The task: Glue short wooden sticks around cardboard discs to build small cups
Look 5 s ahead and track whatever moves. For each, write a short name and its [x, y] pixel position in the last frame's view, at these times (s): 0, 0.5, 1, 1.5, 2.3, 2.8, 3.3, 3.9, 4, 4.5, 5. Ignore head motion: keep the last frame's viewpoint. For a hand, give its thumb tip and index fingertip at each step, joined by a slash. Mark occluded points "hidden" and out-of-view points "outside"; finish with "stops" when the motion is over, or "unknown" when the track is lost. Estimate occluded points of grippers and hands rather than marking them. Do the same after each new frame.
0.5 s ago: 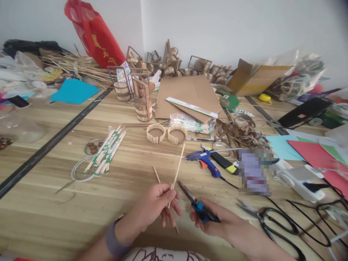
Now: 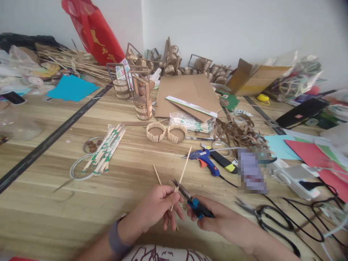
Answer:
blue and black handled snips: [193, 203] [188, 201] [187, 199] [187, 200] [188, 201] [187, 200] [188, 197] [189, 199] [189, 199] [194, 196] [188, 197]
long wooden stick: [182, 178] [184, 180] [183, 180] [184, 180] [186, 181] [186, 180] [187, 178] [189, 180] [190, 180] [195, 179] [192, 177]
short wooden stick piece: hidden hidden hidden hidden hidden hidden hidden hidden hidden [169, 179] [165, 172]
left hand: [185, 191]/[181, 203] [187, 195]/[185, 210] [186, 195]/[185, 210] [185, 195]/[184, 208] [185, 194]/[184, 210] [185, 193]/[182, 209] [183, 190]/[180, 203] [183, 192]/[180, 208] [183, 192]/[181, 208] [172, 182]/[174, 178] [179, 193]/[180, 201]
right hand: [201, 226]/[190, 216] [197, 224]/[184, 214] [196, 221]/[184, 212] [192, 215]/[184, 212] [197, 224]/[186, 215] [193, 219]/[186, 212] [195, 217]/[187, 210] [196, 220]/[186, 211] [195, 219]/[187, 212] [197, 212]/[191, 207] [193, 214]/[185, 208]

